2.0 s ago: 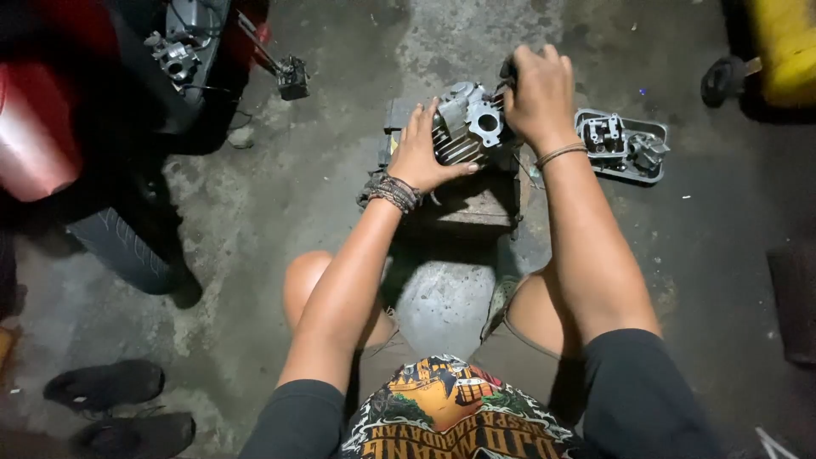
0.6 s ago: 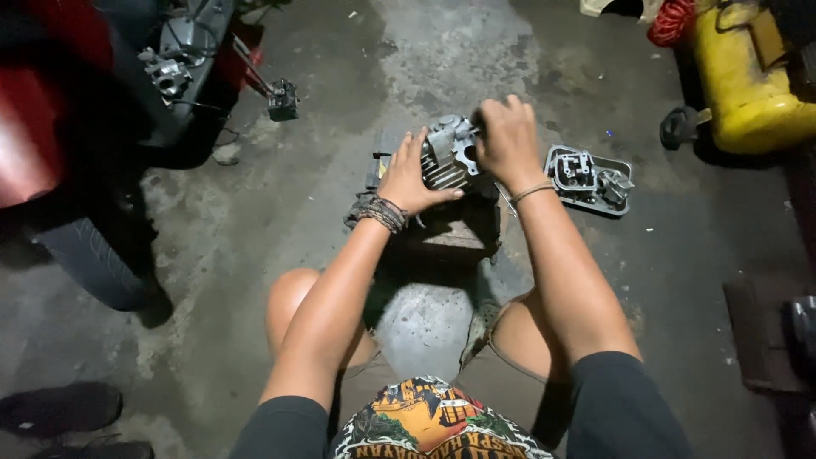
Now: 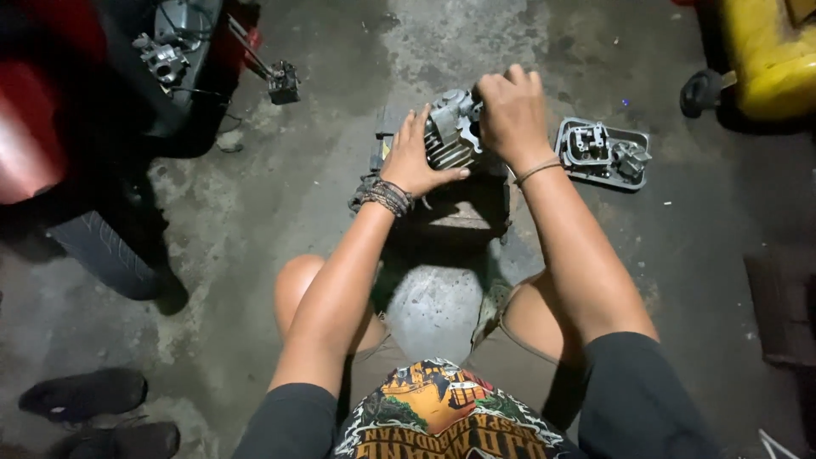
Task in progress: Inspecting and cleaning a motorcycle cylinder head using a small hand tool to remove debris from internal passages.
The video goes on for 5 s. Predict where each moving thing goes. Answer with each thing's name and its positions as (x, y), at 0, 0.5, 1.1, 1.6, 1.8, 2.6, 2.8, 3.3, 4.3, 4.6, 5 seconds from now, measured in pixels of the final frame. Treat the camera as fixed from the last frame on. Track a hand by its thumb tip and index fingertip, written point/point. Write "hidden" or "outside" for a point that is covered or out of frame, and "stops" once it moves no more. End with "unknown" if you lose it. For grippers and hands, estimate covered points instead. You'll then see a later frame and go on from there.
small dark metal hand tool: (477, 97) (501, 87) (513, 75) (488, 91) (497, 81) (488, 91) (490, 93) (488, 103) (506, 110) (524, 127) (527, 124)
right hand: (499, 109)/(487, 97) (501, 98)/(510, 89) (518, 86)/(511, 75) (490, 103)/(488, 96) (502, 90)/(499, 78) (493, 109)/(494, 94) (496, 111)/(492, 94) (491, 114)/(487, 96) (505, 135)/(515, 118) (525, 143)/(531, 129) (525, 134)/(531, 128)

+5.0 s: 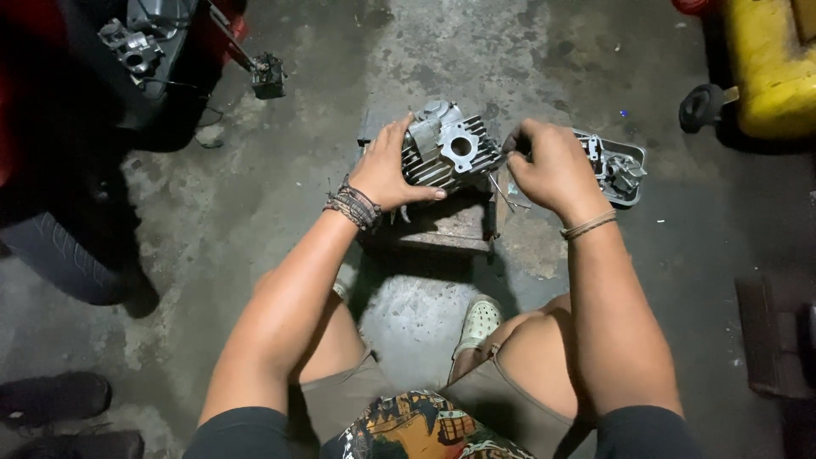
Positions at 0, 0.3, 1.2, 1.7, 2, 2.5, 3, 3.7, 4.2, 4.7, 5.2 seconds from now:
small dark metal hand tool: (513, 147) (520, 133) (481, 117) (476, 121) (477, 123) (481, 124) (474, 122) (484, 120) (473, 126) (477, 125) (481, 127)
right hand: (510, 157)/(517, 151) (515, 146)/(524, 138) (479, 126)/(481, 117) (476, 132)/(479, 125) (481, 138)/(478, 123) (483, 137)/(484, 124) (476, 137)/(477, 123) (482, 134)/(487, 127) (473, 143)/(475, 130) (474, 144)/(477, 128) (483, 138)/(480, 123)

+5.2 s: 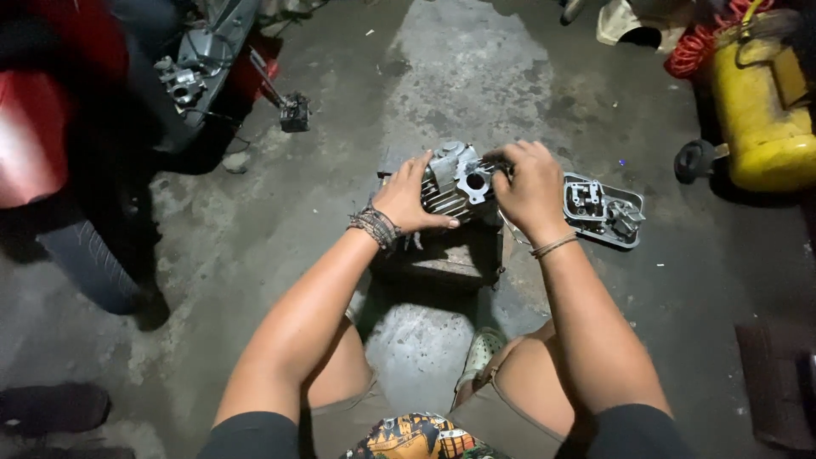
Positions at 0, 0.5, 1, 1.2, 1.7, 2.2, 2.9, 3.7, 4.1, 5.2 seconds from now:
small dark metal hand tool: (495, 164) (477, 179) (509, 164) (489, 180) (494, 173) (488, 173) (483, 172) (499, 167) (516, 166) (483, 167)
right hand: (496, 174)/(494, 161) (479, 192)/(476, 181) (507, 181)/(511, 164) (492, 193)/(492, 184) (490, 183)/(488, 176) (479, 191)/(481, 179) (478, 181)/(481, 170) (487, 175)/(505, 175) (493, 166)/(505, 179) (474, 169)/(492, 174)

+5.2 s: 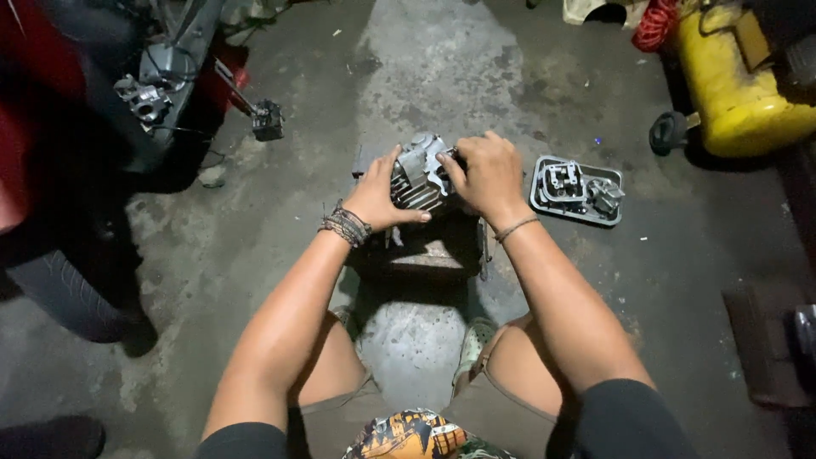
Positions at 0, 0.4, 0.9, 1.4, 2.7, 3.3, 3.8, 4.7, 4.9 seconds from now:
small dark metal hand tool: (453, 157) (463, 154) (457, 161) (455, 163) (454, 156) (461, 159) (485, 143) (508, 116) (481, 151)
right hand: (444, 160)/(462, 164) (453, 161)/(466, 156) (453, 164)/(463, 159) (456, 170)/(464, 167) (455, 162)/(467, 163) (462, 156)/(472, 157) (474, 142)/(476, 150) (505, 123)/(493, 116) (465, 157)/(465, 158)

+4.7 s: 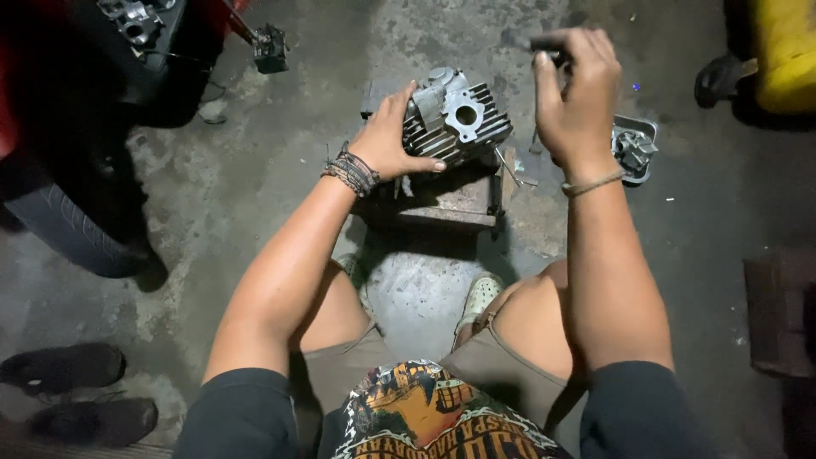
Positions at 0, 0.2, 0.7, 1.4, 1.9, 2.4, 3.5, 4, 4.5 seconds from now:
small dark metal hand tool: (549, 46) (511, 90) (472, 104) (496, 98) (484, 98) (562, 45) (517, 87) (478, 104) (528, 81)
right hand: (545, 55)/(532, 45) (493, 97)/(492, 98) (461, 115)/(467, 106) (481, 101)/(483, 106) (469, 107)/(480, 111) (551, 42)/(557, 44) (498, 90)/(500, 87) (472, 123)/(484, 106) (506, 79)/(513, 74)

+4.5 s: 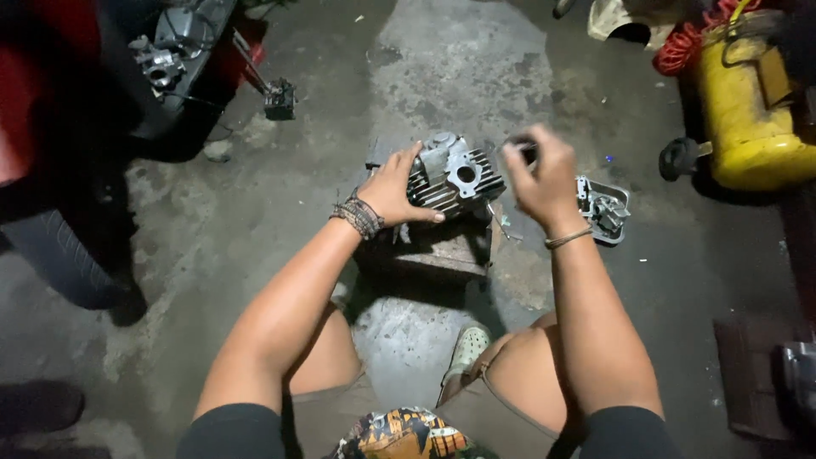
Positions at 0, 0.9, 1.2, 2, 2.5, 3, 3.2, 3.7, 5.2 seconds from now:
small dark metal hand tool: (520, 148) (513, 136) (484, 163) (469, 162) (486, 166) (468, 167) (466, 170) (524, 124) (488, 165)
right hand: (502, 145)/(508, 142) (503, 135)/(504, 133) (476, 170)/(482, 167) (467, 164)/(469, 155) (486, 170)/(489, 170) (475, 180)/(474, 174) (472, 187)/(469, 175) (532, 125)/(524, 120) (480, 168)/(472, 170)

